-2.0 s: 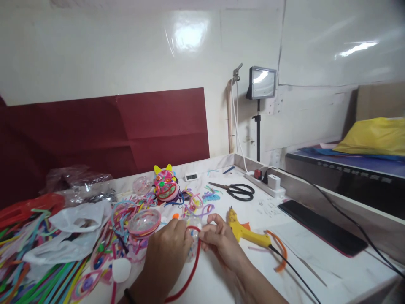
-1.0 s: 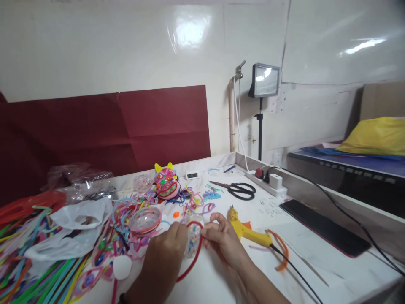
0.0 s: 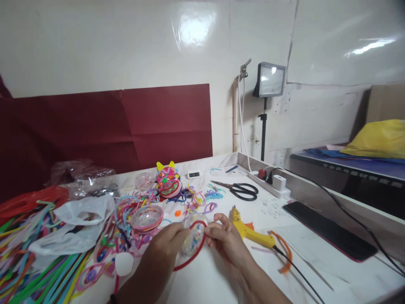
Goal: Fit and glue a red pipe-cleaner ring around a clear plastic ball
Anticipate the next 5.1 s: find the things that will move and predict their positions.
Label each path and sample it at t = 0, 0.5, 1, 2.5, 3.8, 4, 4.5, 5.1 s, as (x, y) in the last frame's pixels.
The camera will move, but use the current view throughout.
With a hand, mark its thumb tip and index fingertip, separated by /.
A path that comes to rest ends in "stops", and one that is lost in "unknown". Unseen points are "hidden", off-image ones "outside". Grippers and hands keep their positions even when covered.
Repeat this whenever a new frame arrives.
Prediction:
red pipe-cleaner ring: (192, 244) (192, 248) (191, 243) (195, 238) stops
left hand: (184, 238)/(192, 234) (181, 239)/(196, 236) (174, 237)/(187, 238) (168, 247)/(186, 241) (175, 252)/(187, 249) (176, 251)/(186, 247) (175, 253)/(185, 243) (175, 254)/(181, 241)

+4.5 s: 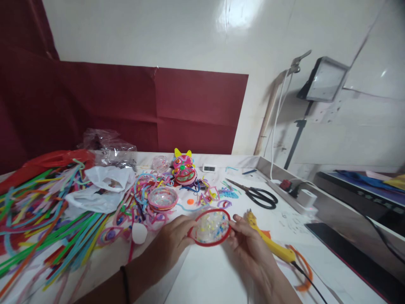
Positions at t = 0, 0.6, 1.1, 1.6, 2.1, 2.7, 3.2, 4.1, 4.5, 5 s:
red pipe-cleaner ring: (211, 228) (212, 226) (212, 227) (213, 225) (210, 223) (209, 222) (201, 238) (205, 249) (210, 254) (205, 248)
clear plastic ball: (209, 226) (211, 224) (211, 225) (211, 225) (208, 219) (196, 221) (193, 220) (197, 225) stops
left hand: (189, 236)/(200, 229) (188, 236)/(197, 227) (194, 243)/(190, 219) (201, 236)/(191, 223) (195, 228)/(187, 211) (192, 227)/(177, 206) (197, 237)/(180, 209) (197, 247)/(190, 239) (201, 247)/(192, 239) (199, 242)/(189, 236)
right hand: (228, 223)/(236, 217) (229, 222)/(237, 217) (228, 223)/(238, 217) (229, 223)/(237, 218) (224, 226)/(226, 219) (234, 219)/(226, 198) (203, 225)/(200, 232) (206, 232)/(200, 236) (203, 232)/(203, 237) (210, 236)/(198, 235)

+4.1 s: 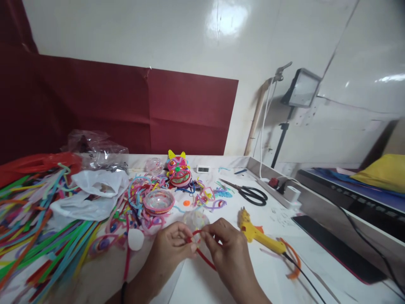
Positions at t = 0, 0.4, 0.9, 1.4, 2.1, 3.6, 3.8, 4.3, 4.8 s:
red pipe-cleaner ring: (206, 249) (211, 254) (206, 249) (209, 252) (217, 247) (197, 235) (204, 240) (205, 243) (204, 244)
clear plastic ball: (197, 225) (197, 228) (197, 227) (198, 229) (194, 230) (183, 227) (182, 226) (187, 222) (189, 221)
left hand: (198, 247)/(190, 241) (202, 247)/(193, 241) (200, 243)/(189, 237) (200, 245)/(191, 232) (194, 228)/(179, 210) (185, 227)/(189, 231) (184, 227)/(189, 229) (190, 226)/(190, 227) (192, 228)/(190, 230)
right hand: (206, 232)/(201, 237) (203, 232)/(203, 237) (210, 236)/(198, 236) (212, 234)/(201, 233) (217, 227)/(212, 229) unknown

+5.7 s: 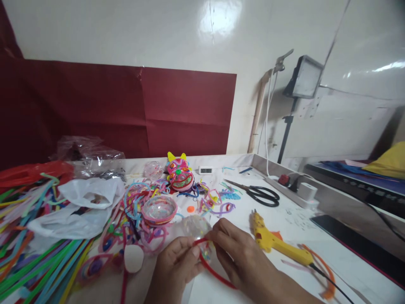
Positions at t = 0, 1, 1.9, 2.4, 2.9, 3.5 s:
red pipe-cleaner ring: (215, 263) (214, 261) (225, 265) (218, 254) (218, 255) (223, 266)
yellow hot glue gun: (278, 243) (278, 243) (278, 243) (265, 236) (265, 235) (289, 229)
left hand: (204, 243)/(199, 245) (203, 243)/(201, 242) (197, 238)/(196, 238) (194, 235)/(193, 232) (195, 237)/(193, 230) (197, 238)/(194, 238)
right hand: (218, 243)/(205, 247) (215, 245)/(206, 251) (220, 234)/(212, 227) (283, 238)/(266, 224) (285, 250)/(267, 233) (288, 253)/(266, 233)

